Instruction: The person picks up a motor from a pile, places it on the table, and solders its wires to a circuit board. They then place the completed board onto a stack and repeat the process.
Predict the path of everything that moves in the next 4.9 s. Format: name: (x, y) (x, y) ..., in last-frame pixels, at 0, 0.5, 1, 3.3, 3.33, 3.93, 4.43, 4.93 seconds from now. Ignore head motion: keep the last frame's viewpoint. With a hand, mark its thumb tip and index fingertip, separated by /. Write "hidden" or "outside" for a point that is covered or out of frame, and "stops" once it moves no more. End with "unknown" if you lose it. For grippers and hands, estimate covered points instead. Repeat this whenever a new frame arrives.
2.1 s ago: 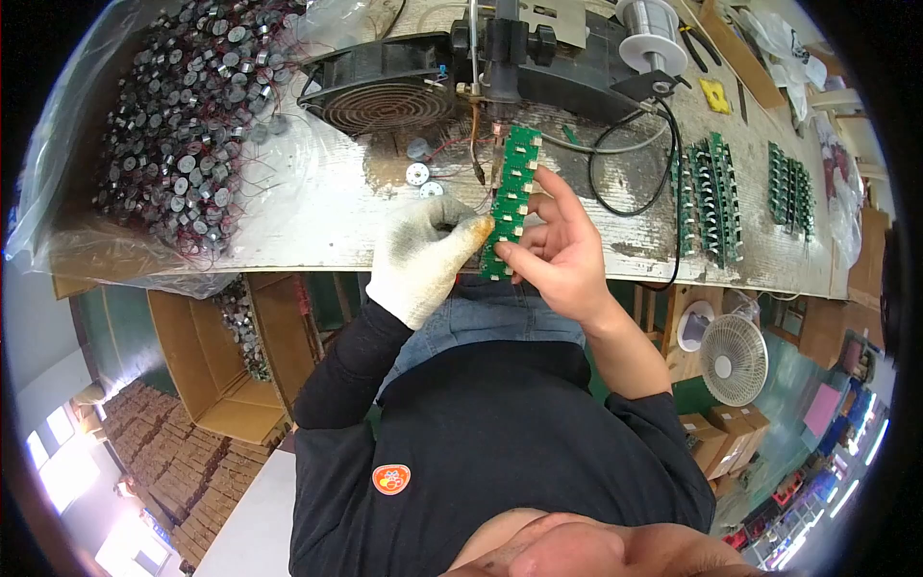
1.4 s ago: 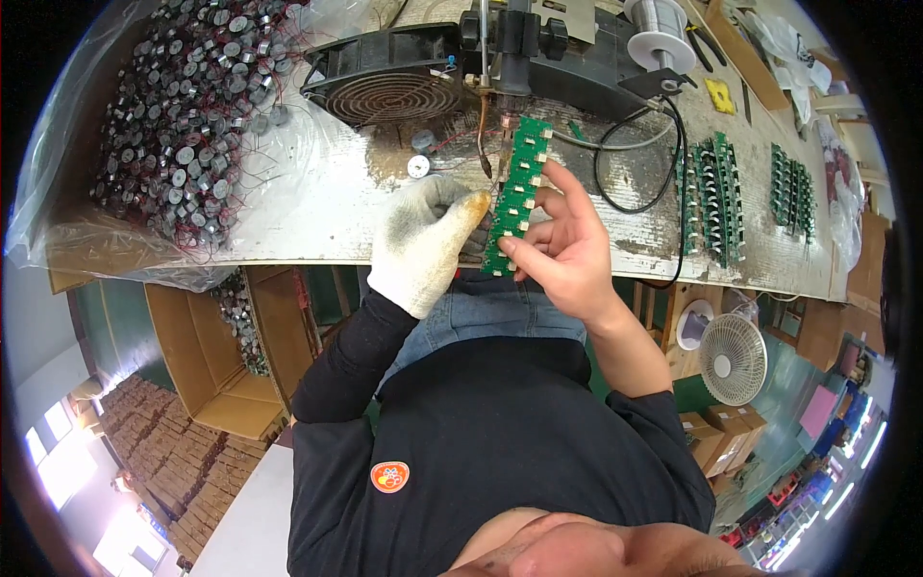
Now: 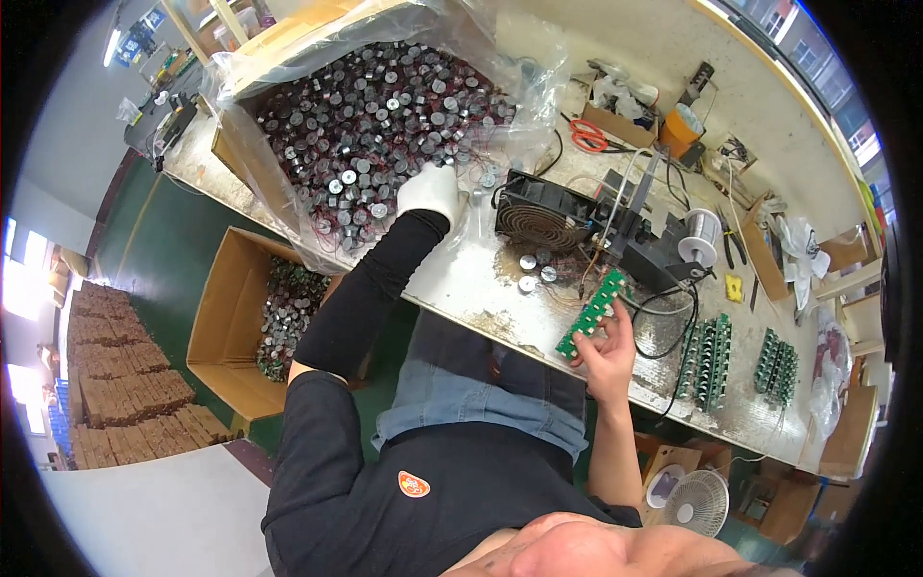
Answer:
small round silver motor with wires: (440, 189) (427, 189) (429, 190) (532, 285) (532, 285) (532, 285) (529, 284) (536, 286)
left hand: (463, 193)/(446, 181) (445, 246)/(435, 239) (453, 246)/(448, 238) (556, 324)/(549, 324) (556, 324)/(549, 324) (561, 318)/(554, 319) (555, 324)/(548, 316) (449, 249)/(442, 232)

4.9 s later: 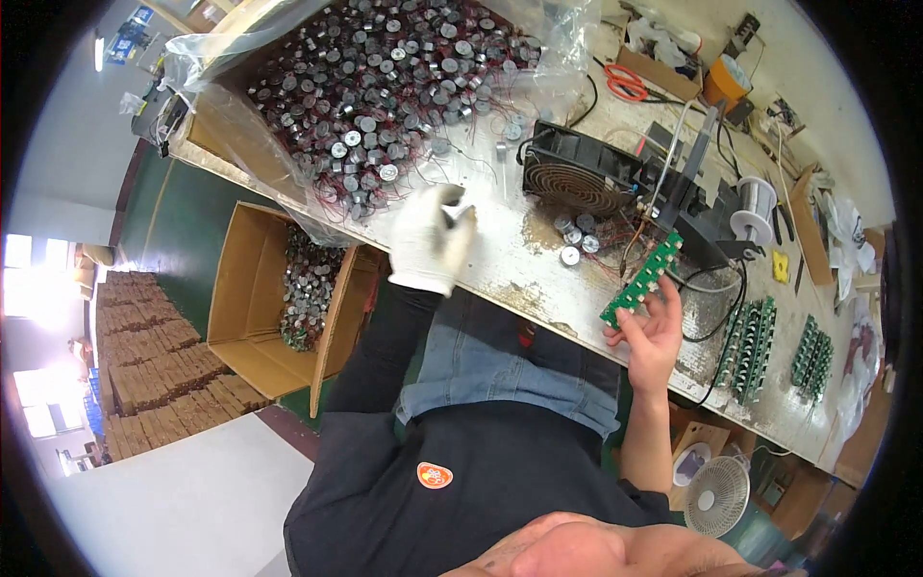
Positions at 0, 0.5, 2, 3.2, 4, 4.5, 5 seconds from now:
small round silver motor with wires: (440, 147) hidden (511, 151) (575, 254) (582, 257) stops
left hand: (469, 213)/(461, 195) (456, 145)/(443, 141) (508, 230)/(514, 226) (593, 292)/(591, 292) (591, 295)/(587, 296) stops

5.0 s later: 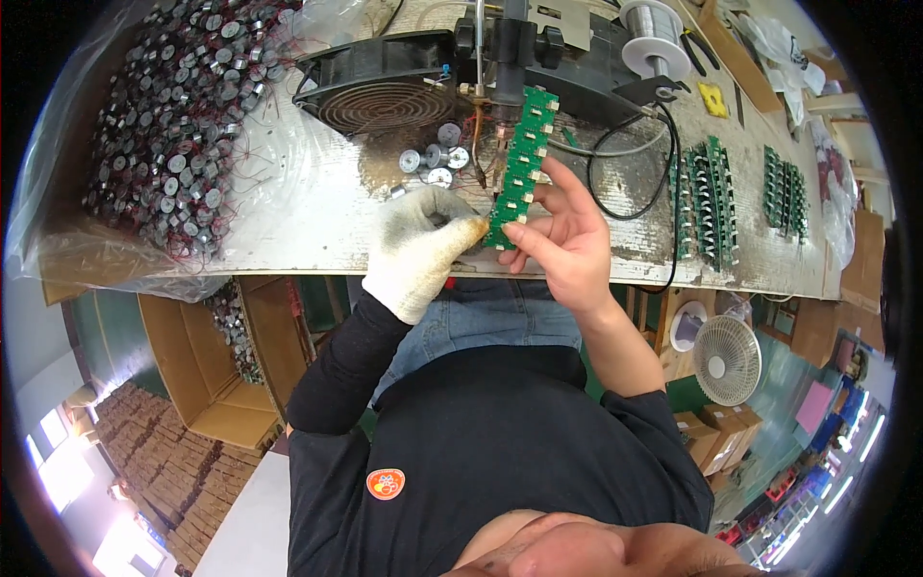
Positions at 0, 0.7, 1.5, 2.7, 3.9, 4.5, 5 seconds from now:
green circuit board strip: (522, 167) (533, 161) (530, 157) (531, 163) (539, 145) stops
small round silver motor with wires: (440, 179) (401, 190) stops
left hand: (477, 223)/(472, 220) (235, 181)/(224, 172) (287, 89)/(274, 106) (361, 213)/(364, 195) (467, 217)/(472, 217) stops
right hand: (516, 232)/(538, 157) (525, 218)/(548, 155) (523, 212)/(546, 148) (522, 222)/(546, 154) (524, 207)/(542, 148) unknown

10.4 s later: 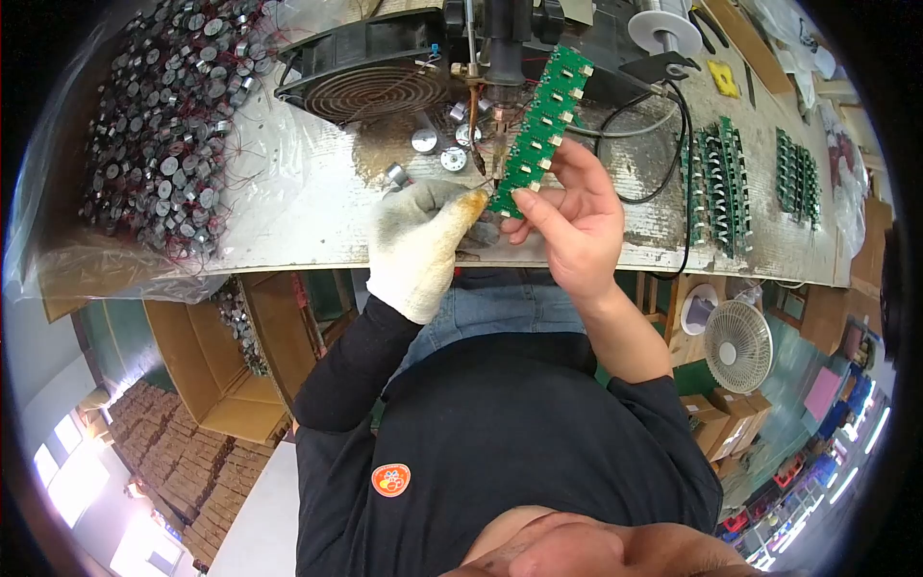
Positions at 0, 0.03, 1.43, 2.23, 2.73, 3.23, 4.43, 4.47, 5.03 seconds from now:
green circuit board strip: (542, 131) (542, 132) (485, 331) (225, 184) (221, 175) (227, 167) (231, 155) (228, 156) (235, 145)
left hand: (470, 195)/(481, 199) (470, 195)/(480, 201) (516, 337)/(519, 318) (241, 180)/(255, 156) (221, 186)/(226, 161) (213, 187)/(214, 166) (207, 176)/(211, 159) (209, 175)/(211, 160) (210, 186)/(203, 160)
right hand: (525, 199)/(546, 136) (525, 199)/(545, 137) (584, 321)/(581, 295) (278, 130)/(273, 155) (229, 141)/(227, 156) (232, 134)/(231, 144) (236, 134)/(237, 137) (230, 138)/(232, 141) (223, 154)/(229, 133)

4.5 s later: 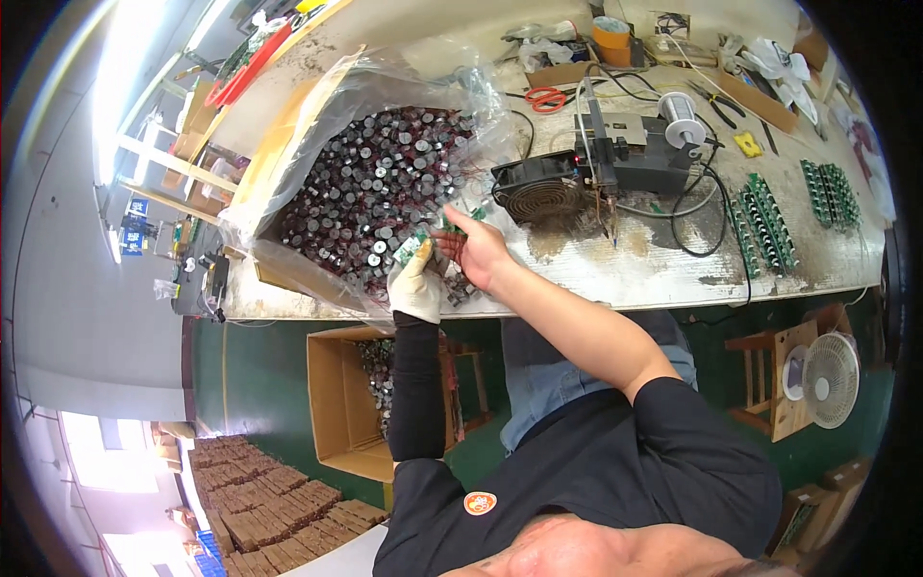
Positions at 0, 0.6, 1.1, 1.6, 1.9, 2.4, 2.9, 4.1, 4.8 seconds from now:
green circuit board strip: (437, 234) (445, 226) (448, 225) (352, 336) (334, 399) hidden hidden hidden hidden
left hand: (422, 243)/(422, 235) (424, 248)/(417, 233) (462, 259)/(443, 235) (368, 322)/(373, 325) (344, 389)/(346, 391) (381, 393)/(385, 392) (422, 272)/(409, 260) (435, 259)/(445, 259) (515, 276)/(508, 265)
right hand: (441, 222)/(439, 225) (436, 230)/(439, 219) (429, 245)/(436, 235) (499, 338)/(487, 306) (526, 375)/(511, 352) (552, 391)/(541, 373) (590, 385)/(580, 365) (761, 253)/(766, 241) (787, 219)/(790, 214)

